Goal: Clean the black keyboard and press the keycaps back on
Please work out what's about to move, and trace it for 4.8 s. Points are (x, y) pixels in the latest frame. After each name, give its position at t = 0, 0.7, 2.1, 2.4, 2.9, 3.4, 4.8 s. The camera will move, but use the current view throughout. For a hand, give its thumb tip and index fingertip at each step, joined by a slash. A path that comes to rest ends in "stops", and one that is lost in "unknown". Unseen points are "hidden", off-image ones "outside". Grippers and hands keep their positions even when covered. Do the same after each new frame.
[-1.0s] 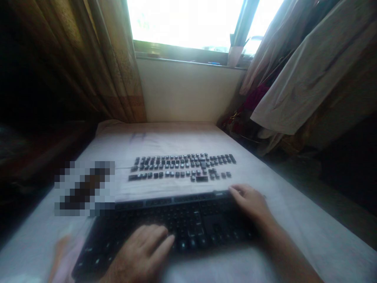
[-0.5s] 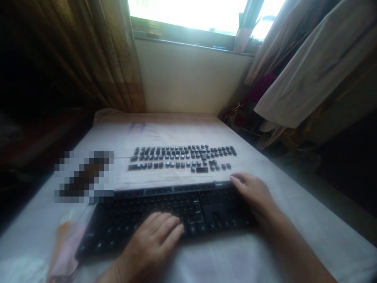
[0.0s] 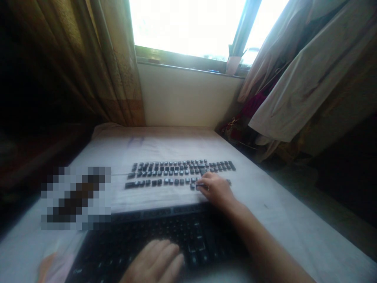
small black keycap: (193, 187) (193, 190) (185, 251) (185, 253) (186, 255) (201, 258) (201, 258)
right hand: (199, 186)/(196, 184) (194, 187)/(192, 185) (190, 249)/(183, 252) (189, 249)/(183, 252) (189, 244)/(182, 251) (200, 225)/(195, 227) (207, 189)/(202, 185)

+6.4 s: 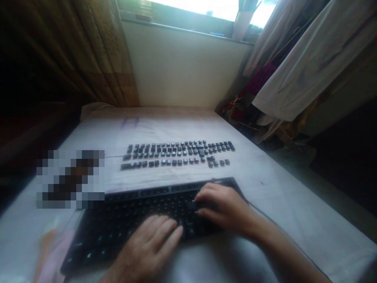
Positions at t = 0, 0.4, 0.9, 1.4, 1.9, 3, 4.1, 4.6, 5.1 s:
wide black keycap: (193, 207) (191, 220) (190, 222) (190, 221) (191, 219) (192, 220) (192, 219) (191, 217) (196, 219)
left hand: (169, 243)/(182, 231) (179, 247)/(188, 230) (181, 249)/(189, 229) (182, 248)/(188, 227) (180, 246)/(187, 226) (176, 244)/(188, 231) (182, 245)/(190, 228) stops
right hand: (201, 208)/(196, 203) (200, 224)/(194, 218) (203, 223)/(193, 220) (203, 220)/(193, 218) (203, 218)/(193, 216) (205, 220)/(194, 218) (201, 215)/(194, 220) (200, 215)/(194, 220) (229, 180)/(223, 178)

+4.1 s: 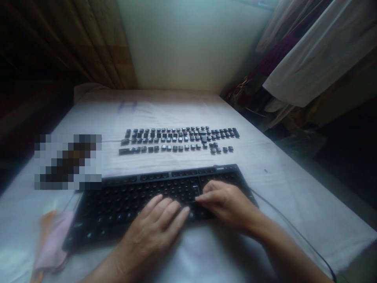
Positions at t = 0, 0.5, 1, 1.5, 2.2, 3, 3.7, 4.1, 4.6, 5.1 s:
wide black keycap: (192, 204) (191, 202) (196, 203) (196, 203) (196, 204) (198, 204) (196, 203) (196, 203) (196, 203) (183, 203)
left hand: (181, 228)/(190, 212) (182, 228)/(189, 212) (180, 227)/(189, 210) (181, 224)/(190, 207) (187, 206)/(189, 203) (192, 205)/(198, 202) (192, 204)/(191, 206) (190, 202)/(191, 204) (191, 205)/(194, 208) (179, 203)/(189, 199)
right hand: (201, 200)/(194, 205) (200, 200)/(194, 205) (232, 167)/(226, 165) (233, 166)/(228, 162) (232, 167)/(227, 164) (232, 169)/(227, 164) (232, 169)/(227, 164) (232, 169)/(227, 164) (232, 169)/(227, 164) (235, 169)/(229, 164)

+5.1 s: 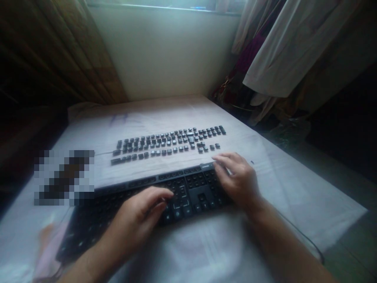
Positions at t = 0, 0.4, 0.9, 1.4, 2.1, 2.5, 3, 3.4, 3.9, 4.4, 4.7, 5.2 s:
wide black keycap: (167, 201) (175, 214) (174, 215) (170, 211) (172, 214) (177, 209) (180, 208) (180, 205) stops
left hand: (162, 202)/(171, 197) (160, 226)/(169, 222) (157, 241)/(168, 233) (153, 216)/(157, 214) (155, 219)/(162, 219) (166, 222)/(172, 217) (171, 225)/(175, 210) (175, 226)/(175, 208) (178, 226)/(176, 207) (181, 227)/(176, 206) (182, 224)/(177, 205) (181, 221)/(178, 204)
right hand: (215, 164)/(210, 160) (182, 217)/(180, 214) (183, 214)/(179, 213) (189, 208)/(182, 206) (188, 210)/(179, 208) (191, 205)/(182, 204) (192, 203)/(183, 204) (191, 200)/(184, 206) (191, 199)/(184, 202) (190, 198)/(183, 201) (190, 200)/(188, 204) (191, 201)/(191, 204)

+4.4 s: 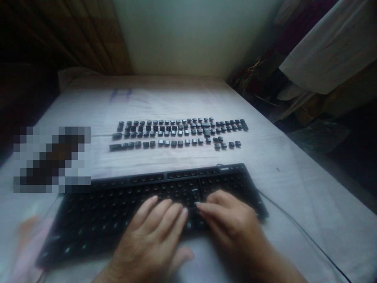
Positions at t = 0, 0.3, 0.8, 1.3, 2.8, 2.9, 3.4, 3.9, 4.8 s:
left hand: (195, 246)/(188, 213) (197, 245)/(188, 213) (197, 241)/(191, 213) (182, 225)/(183, 209) (175, 216)/(182, 206) (179, 219)/(184, 209) (178, 218)/(186, 211) (176, 221)/(184, 206) (182, 225)/(183, 202)
right hand: (206, 208)/(196, 209) (204, 207)/(201, 212) (204, 207)/(205, 213) (204, 211)/(196, 208) (207, 207)/(198, 211) (211, 204)/(201, 206) (211, 208)/(200, 211) (216, 198)/(205, 197) (238, 171)/(233, 165)

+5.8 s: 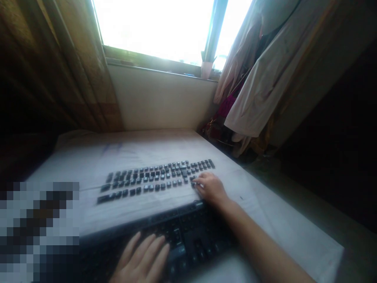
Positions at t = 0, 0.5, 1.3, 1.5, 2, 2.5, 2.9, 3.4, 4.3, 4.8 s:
small black keycap: (194, 186) (194, 185) (201, 217) (199, 237) (198, 240) (200, 240) (199, 239) (200, 242) stops
left hand: (169, 273)/(169, 248) (169, 271)/(172, 246) (172, 274)/(173, 247) (173, 275)/(174, 249) (182, 279)/(189, 263) (201, 279)/(201, 249) (201, 277)/(199, 247) (199, 275)/(199, 247) (198, 274)/(200, 248) (197, 267)/(199, 248)
right hand: (197, 184)/(193, 182) (195, 185)/(192, 182) (205, 219)/(200, 216) (204, 241)/(199, 238) (204, 239)/(199, 242) (202, 236)/(200, 244) (204, 237)/(198, 240) (204, 242)/(199, 241) (209, 242)/(198, 240) (210, 247)/(199, 244)

